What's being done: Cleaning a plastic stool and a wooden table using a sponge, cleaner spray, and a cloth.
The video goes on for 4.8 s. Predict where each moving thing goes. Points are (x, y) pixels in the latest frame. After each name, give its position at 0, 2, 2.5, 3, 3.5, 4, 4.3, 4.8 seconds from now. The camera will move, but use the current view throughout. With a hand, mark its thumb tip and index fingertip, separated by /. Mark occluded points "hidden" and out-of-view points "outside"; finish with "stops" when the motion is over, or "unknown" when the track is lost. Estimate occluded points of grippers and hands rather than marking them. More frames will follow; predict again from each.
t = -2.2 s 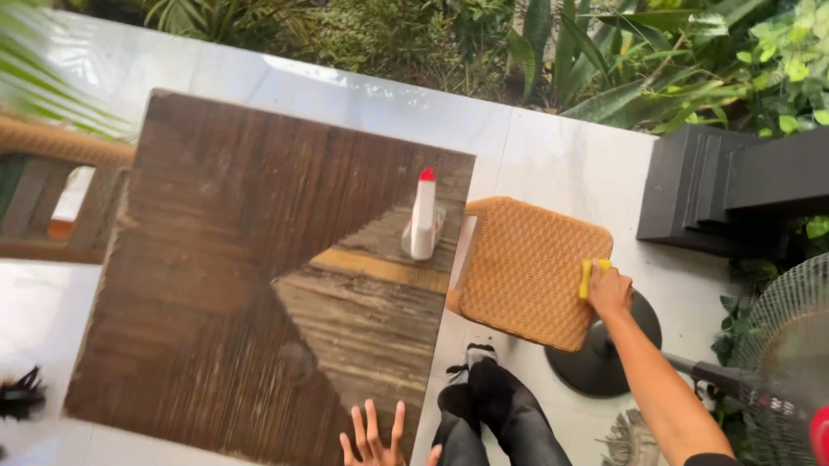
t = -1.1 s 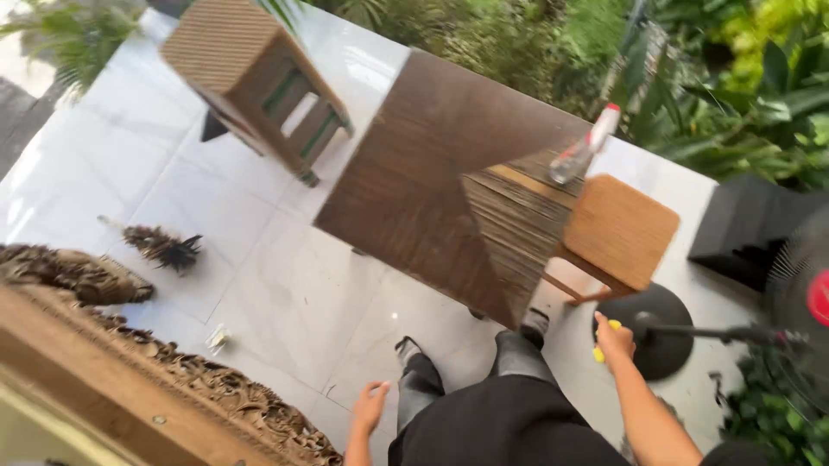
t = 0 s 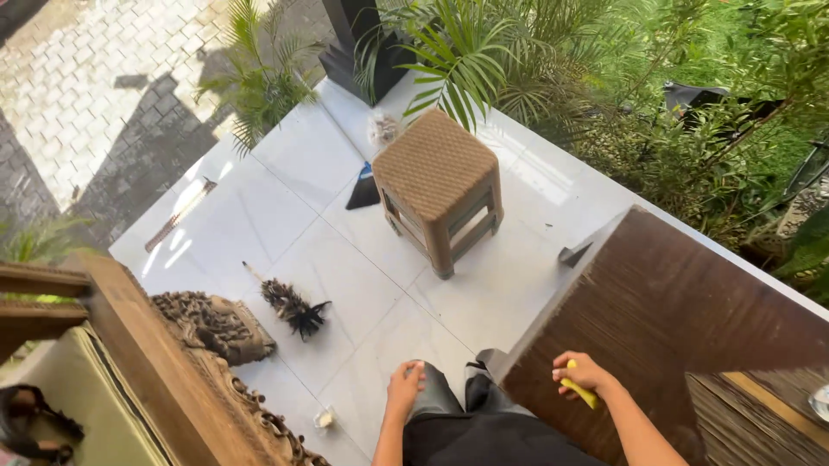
yellow sponge: (578, 386) hidden hidden hidden (454, 286) stops
tan woven plastic stool: (438, 181) (430, 234) (427, 231) (423, 228) (423, 230) (439, 223) (434, 222) (419, 228)
left hand: (425, 366)/(422, 366) (383, 226)/(390, 218) unknown

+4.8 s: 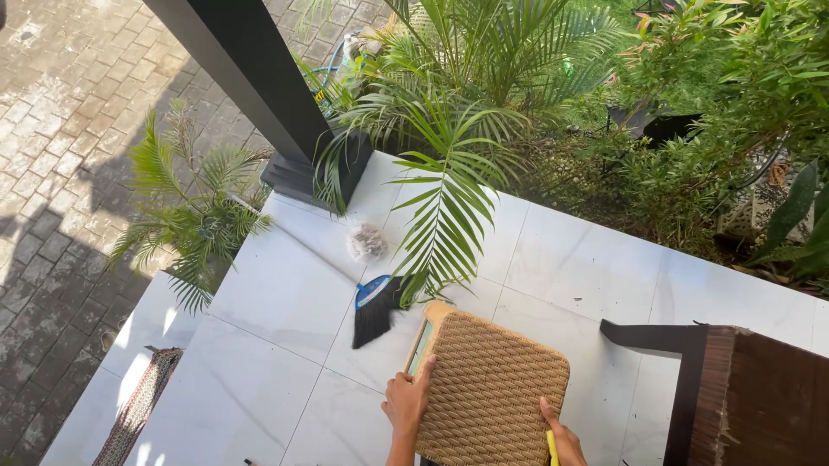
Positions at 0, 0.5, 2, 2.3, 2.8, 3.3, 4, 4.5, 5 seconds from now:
yellow sponge: (552, 447) outside (489, 401) (492, 397) (493, 391) (502, 414) (534, 443) outside outside
tan woven plastic stool: (490, 388) (520, 395) (513, 399) (519, 399) (529, 395) (538, 401) (536, 406) (568, 434) outside
stack of brown and green stools: hidden (440, 344) (427, 366) (435, 361) (443, 348) (464, 405) stops
left hand: (433, 359)/(413, 381) (445, 356)/(442, 387) (486, 372)/(487, 390) (494, 378)/(490, 384) (492, 368)/(487, 378) (437, 353)/(442, 375) (471, 412)/(472, 412) outside outside
right hand: (545, 397)/(538, 414) (615, 412)/(613, 417) (485, 408)/(487, 391) (489, 406)/(489, 394) (490, 397)/(491, 384) (478, 402)/(495, 397) (480, 411)/(510, 408) outside outside

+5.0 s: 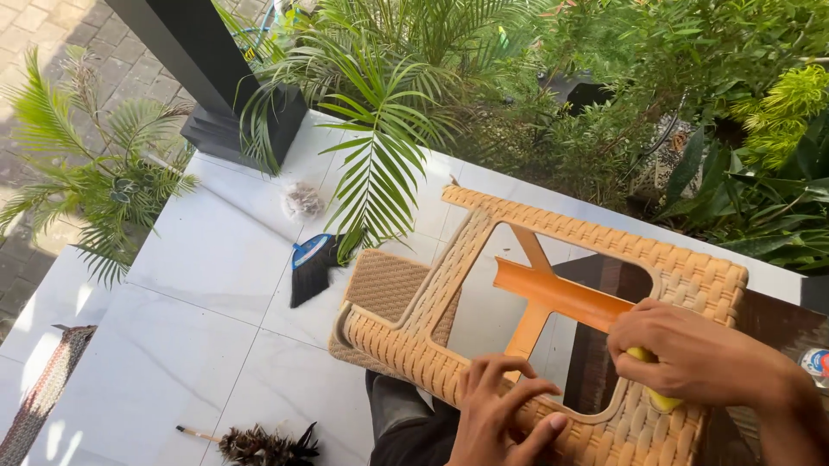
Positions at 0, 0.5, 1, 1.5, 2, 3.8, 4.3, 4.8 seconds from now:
yellow sponge: (654, 379) (791, 419) outside outside hidden (723, 356) (452, 250) (452, 250)
tan woven plastic stool: (557, 324) (659, 343) (575, 341) (513, 414) outside hidden hidden hidden
cleaner spray bottle: (816, 366) (816, 366) (816, 366) (816, 366) (816, 366) (816, 366) outside outside
left hand: (561, 421)/(550, 405) (457, 464)/(449, 456) outside/(442, 443) outside/(383, 465) outside unknown
right hand: (621, 360)/(638, 367) (753, 376)/(764, 390) outside outside outside outside outside outside

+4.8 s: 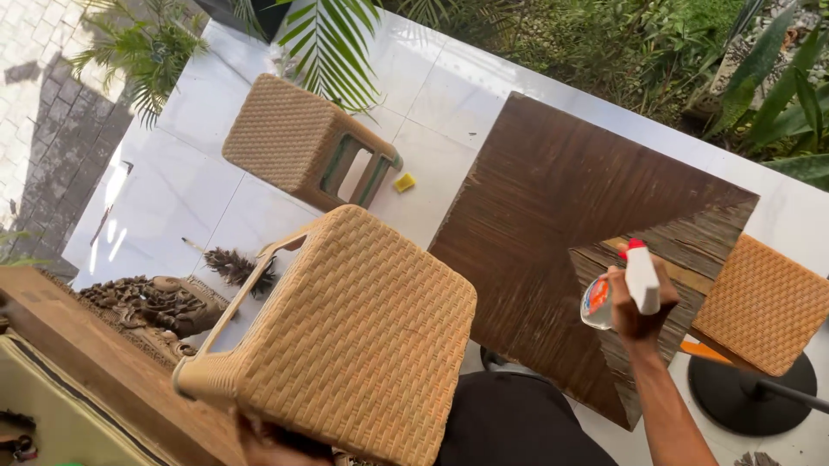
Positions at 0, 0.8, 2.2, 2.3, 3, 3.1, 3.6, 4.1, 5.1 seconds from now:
tan woven plastic stool: hidden (214, 340) (142, 354) (139, 353) (212, 324) (209, 326) (231, 294) (215, 252) (276, 299)
cleaner spray bottle: (617, 291) (414, 325) (386, 281) stops
right hand: (618, 268)/(633, 248) (322, 339)/(339, 339) (402, 275)/(418, 278) (392, 288)/(407, 291) (295, 271)/(317, 279) (280, 277)/(297, 288) (295, 277)/(305, 279) (277, 220)/(286, 229) (312, 268)/(323, 274)

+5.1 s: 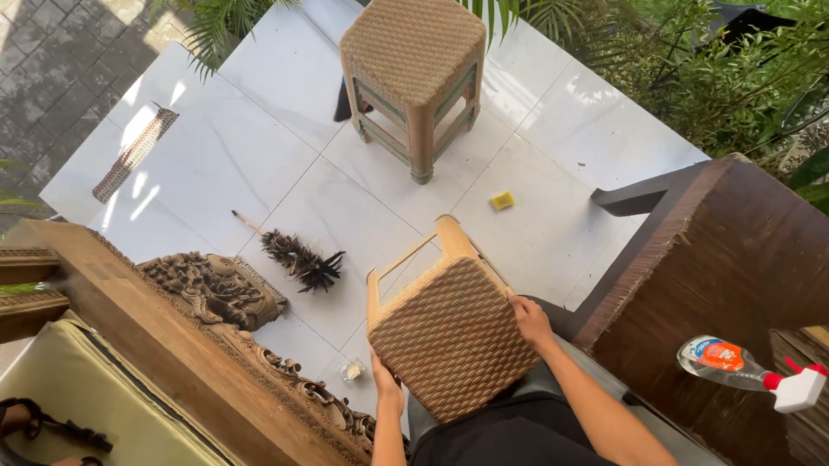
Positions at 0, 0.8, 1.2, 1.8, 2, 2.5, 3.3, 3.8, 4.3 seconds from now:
yellow sponge: (501, 201) (501, 201) (501, 201) (501, 201) (492, 210) (469, 235) (431, 275) (419, 275) (402, 276)
tan woven plastic stool: (449, 326) (455, 290) (449, 270) (467, 244) (464, 238) (461, 255) (459, 285) stops
left hand: (368, 351)/(380, 347) (379, 299)/(400, 294) (394, 268)/(400, 265) (402, 248)/(389, 240) (402, 242)/(392, 229) (400, 254)/(387, 243) (400, 279)/(388, 266) stops
right hand: (512, 298)/(510, 307) (513, 258)/(513, 270) (502, 245)/(499, 250) (510, 213)/(514, 204) (507, 205)/(511, 199) (522, 202)/(523, 208) (440, 283)/(428, 274) (432, 280)/(420, 275) (414, 278)/(402, 273)

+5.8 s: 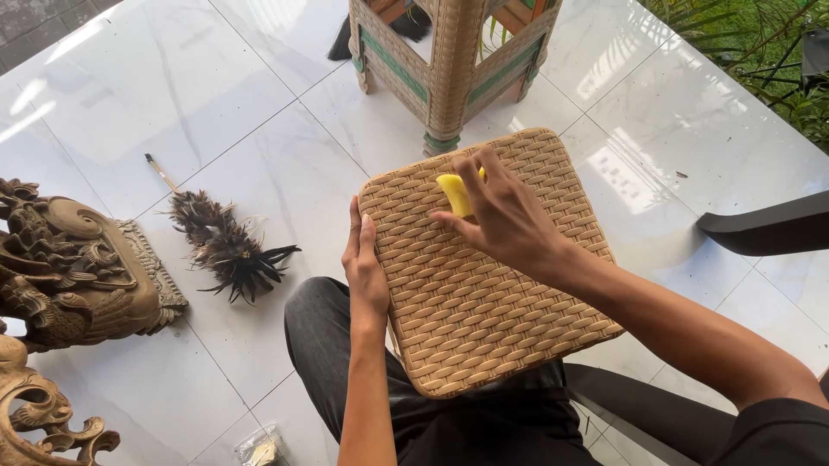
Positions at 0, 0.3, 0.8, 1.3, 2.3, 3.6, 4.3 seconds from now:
yellow sponge: (459, 192) (474, 186) (525, 168) (544, 203) (508, 238) (512, 231) (469, 239)
tan woven plastic stool: (486, 265) (488, 267) (504, 270) (502, 268) (499, 264) (496, 258) (483, 264)
left hand: (363, 221)/(355, 198) (362, 221)/(354, 198) (383, 178)/(385, 171) (381, 178)/(393, 177) (382, 178)/(395, 175) stops
right hand: (434, 222)/(457, 176) (483, 215)/(471, 195) (524, 189)/(526, 174) (541, 222)/(548, 219) (521, 240)/(528, 238) (506, 218)/(521, 232) (468, 256)/(488, 257)

